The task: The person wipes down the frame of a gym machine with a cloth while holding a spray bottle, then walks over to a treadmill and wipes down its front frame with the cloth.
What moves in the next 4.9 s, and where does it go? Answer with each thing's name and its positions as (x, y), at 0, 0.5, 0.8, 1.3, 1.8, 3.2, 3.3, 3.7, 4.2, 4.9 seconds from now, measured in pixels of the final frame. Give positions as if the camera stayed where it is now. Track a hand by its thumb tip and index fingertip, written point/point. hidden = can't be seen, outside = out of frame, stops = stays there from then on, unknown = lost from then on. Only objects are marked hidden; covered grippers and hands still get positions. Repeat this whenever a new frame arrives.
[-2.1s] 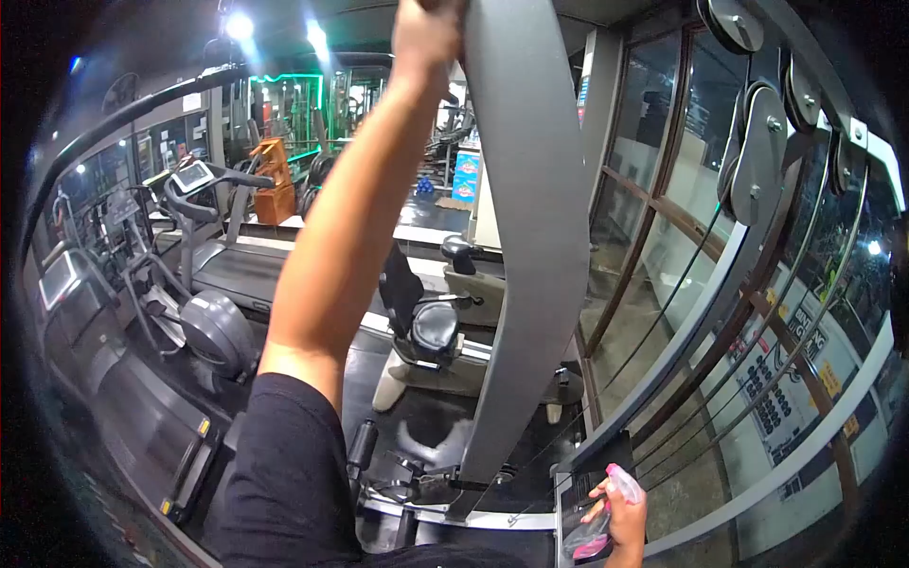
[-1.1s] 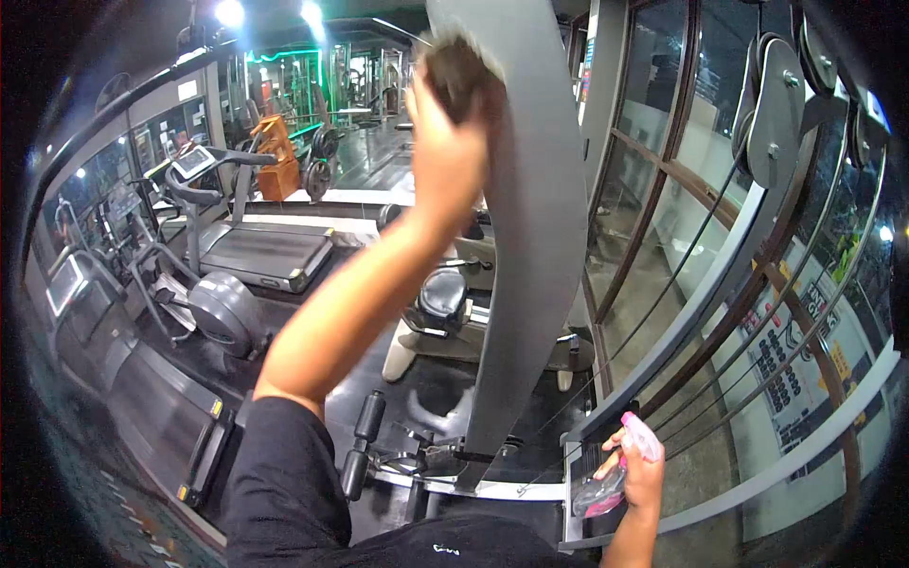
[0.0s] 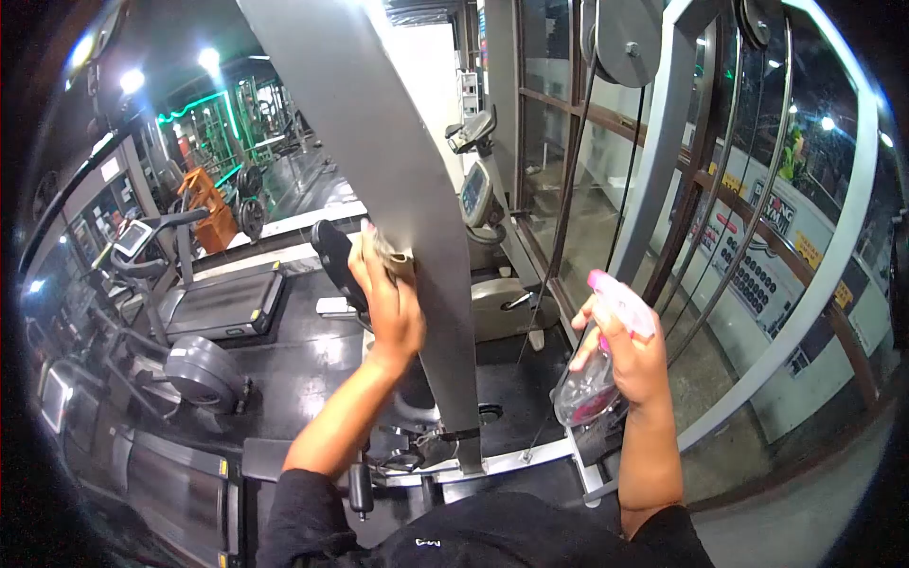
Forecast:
beige cleaning cloth: (392, 258) (356, 187) (399, 312) (374, 220) (395, 324) (394, 303) (407, 348) (401, 336) (408, 360) (397, 321)
clear spray bottle with pink nozzle: (595, 366) (539, 358) (499, 353) (479, 371) (463, 375) (463, 385) (466, 384) (468, 385) (459, 393) (456, 387)
left hand: (395, 268)/(368, 222) (379, 205)/(356, 182) (416, 321)/(393, 293) (380, 252)/(349, 200) (408, 337)/(393, 306) (405, 318)/(388, 284) (417, 354)/(404, 328) (414, 351)/(406, 329) (418, 373)/(409, 345) (399, 349)/(395, 306)
right hand: (600, 309)/(589, 280) (535, 295)/(534, 257) (493, 297)/(503, 254) (475, 306)/(490, 269) (486, 326)/(482, 286) (468, 340)/(483, 304) (473, 341)/(489, 302) (472, 341)/(494, 305) (463, 347)/(479, 315) (461, 339)/(474, 316)

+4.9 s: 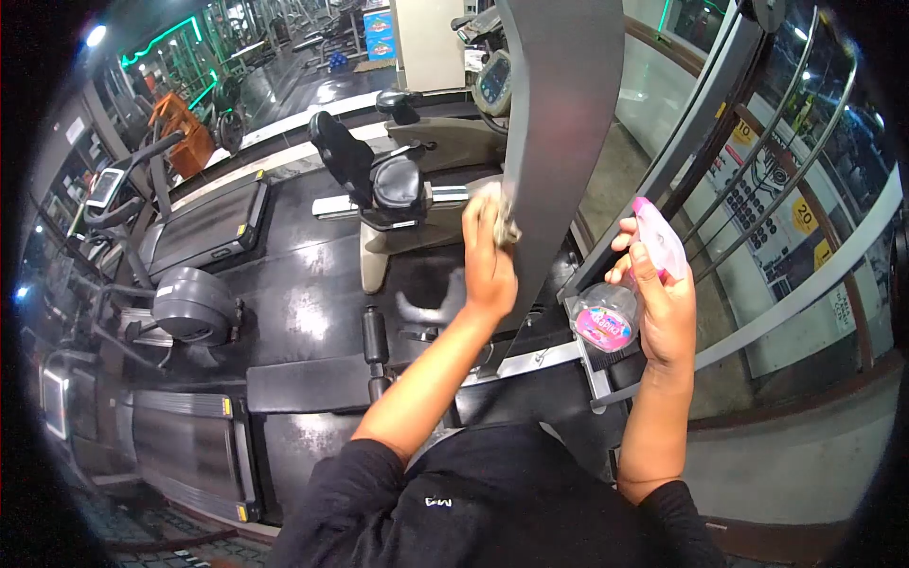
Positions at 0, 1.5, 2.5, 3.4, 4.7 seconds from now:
beige cleaning cloth: (497, 214) (482, 275) (604, 137) (628, 31) outside
clear spray bottle with pink nozzle: (618, 295) (666, 281) (705, 260) (803, 157) (763, 219)
left hand: (497, 248)/(498, 195) (494, 284)/(490, 276) (584, 174)/(608, 96) (608, 34)/(660, 16) outside
right hand: (639, 241)/(631, 215) (665, 242)/(651, 215) (705, 226)/(679, 199) (826, 96)/(787, 57) (780, 165)/(748, 128)

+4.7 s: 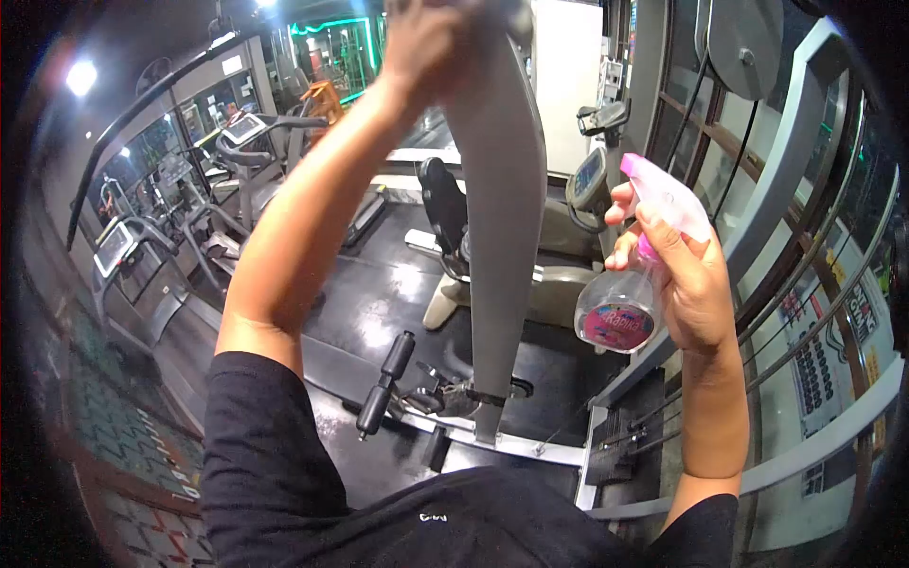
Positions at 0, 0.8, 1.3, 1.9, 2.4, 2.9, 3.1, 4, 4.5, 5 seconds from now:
beige cleaning cloth: (500, 20) (500, 98) (487, 131) (533, 256) (511, 267) (500, 187) (509, 215) (518, 312) (516, 271) (503, 368)
clear spray bottle with pink nozzle: (629, 283) (628, 309) (625, 330) (629, 362) (626, 380) (596, 386) (591, 388) (597, 393) (603, 393) (610, 400)
left hand: (497, 34)/(517, 5) (496, 122)/(513, 90) (484, 153)/(502, 137) (522, 283)/(530, 273) (511, 305)/(507, 303) (493, 201)/(498, 195) (499, 241)/(501, 219) (504, 327)/(514, 312) (499, 292)/(499, 270) (505, 369)/(490, 356)
right hand: (646, 211)/(623, 179) (655, 244)/(635, 208) (656, 270)/(640, 232) (660, 313)/(648, 276) (662, 336)/(648, 306) (613, 349)/(607, 313) (604, 352)/(599, 320) (608, 361)/(602, 333) (610, 361)/(603, 333) (616, 364)/(609, 341)

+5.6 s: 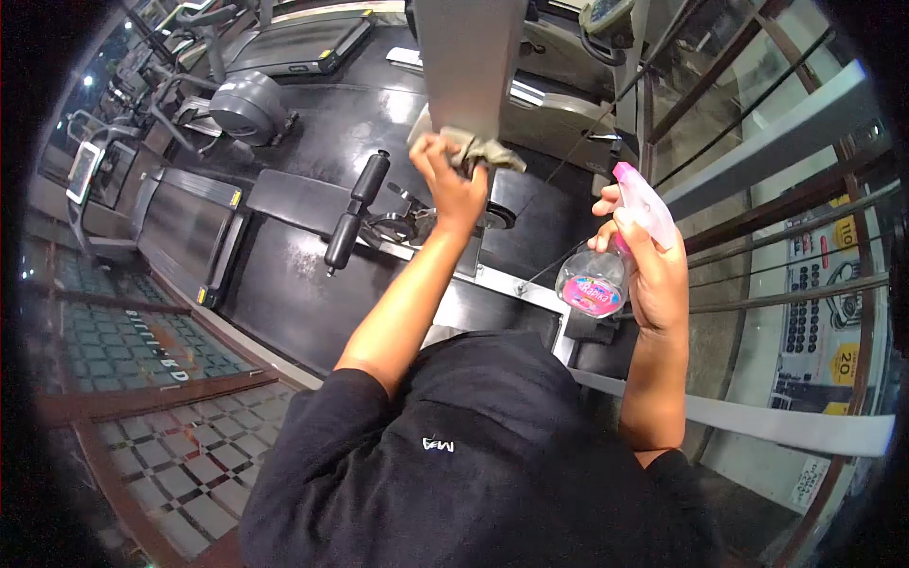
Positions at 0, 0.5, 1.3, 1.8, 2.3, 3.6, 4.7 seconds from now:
beige cleaning cloth: (477, 152) (471, 180) (473, 197) hidden hidden hidden (521, 114)
clear spray bottle with pink nozzle: (604, 261) (607, 259) (602, 251) (619, 213) (622, 205) (742, 129) (668, 180)
left hand: (474, 163)/(452, 146) (475, 184)/(450, 170) (470, 205)/(444, 179) unknown
right hand: (619, 212)/(613, 175) (625, 212)/(616, 182) (607, 214)/(603, 184) (619, 184)/(600, 152) (620, 175)/(599, 150) (757, 89)/(730, 49) (676, 137)/(660, 113)

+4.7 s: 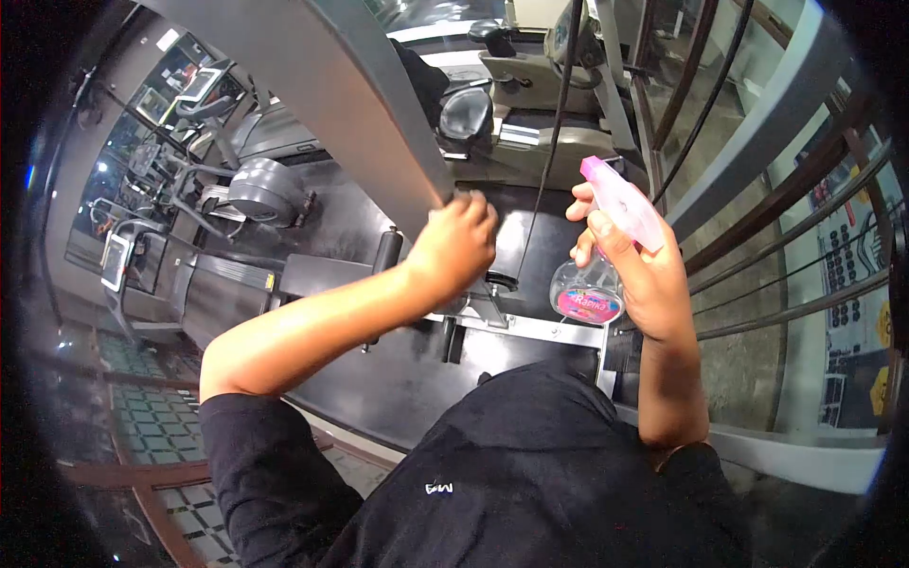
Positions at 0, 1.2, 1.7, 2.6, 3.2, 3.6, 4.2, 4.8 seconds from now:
beige cleaning cloth: (472, 203) (458, 242) (486, 265) (576, 377) (704, 424) (766, 403) hidden hidden
clear spray bottle with pink nozzle: (595, 266) (594, 272) (623, 275) (629, 504) outside (677, 553) (708, 516) (786, 549)
left hand: (470, 252)/(470, 236) (493, 277)/(485, 260) (501, 292)/(499, 280) (570, 372)/(595, 355) (708, 418)/(725, 408) (770, 393)/(785, 379) unknown
right hand: (594, 217)/(580, 184) (592, 234)/(580, 202) (616, 244)/(609, 224) (666, 498)/(693, 476) outside/(707, 554) (694, 565)/(719, 543) (722, 543)/(738, 535) unknown

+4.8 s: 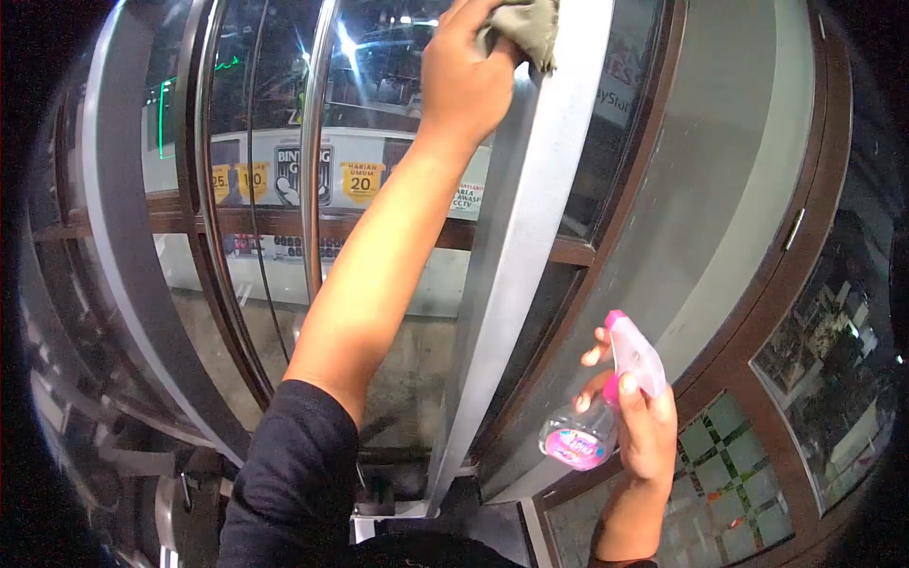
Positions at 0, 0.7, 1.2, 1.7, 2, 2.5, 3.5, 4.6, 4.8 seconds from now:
beige cleaning cloth: (527, 28) (517, 17) (496, 214) (526, 69) (485, 282) (519, 166) (472, 387) (442, 415) (446, 353)
clear spray bottle with pink nozzle: (592, 416) (596, 409) (594, 409) (589, 410) (584, 411) (576, 411) (572, 418) (585, 419) (583, 419)
left hand: (509, 23)/outside (500, 30)/(511, 8) (480, 219)/(480, 169) (507, 90)/(520, 64) (475, 293)/(474, 247) (498, 193)/(504, 152) (467, 389)/(464, 358) (441, 419)/(440, 403) (454, 361)/(454, 335)
right hand: (624, 375)/(613, 323) (639, 364)/(622, 314) (639, 365)/(623, 323) (633, 368)/(616, 329) (627, 368)/(609, 333) (619, 368)/(601, 333) (598, 371)/(578, 343) (599, 375)/(575, 354) (602, 372)/(580, 350)

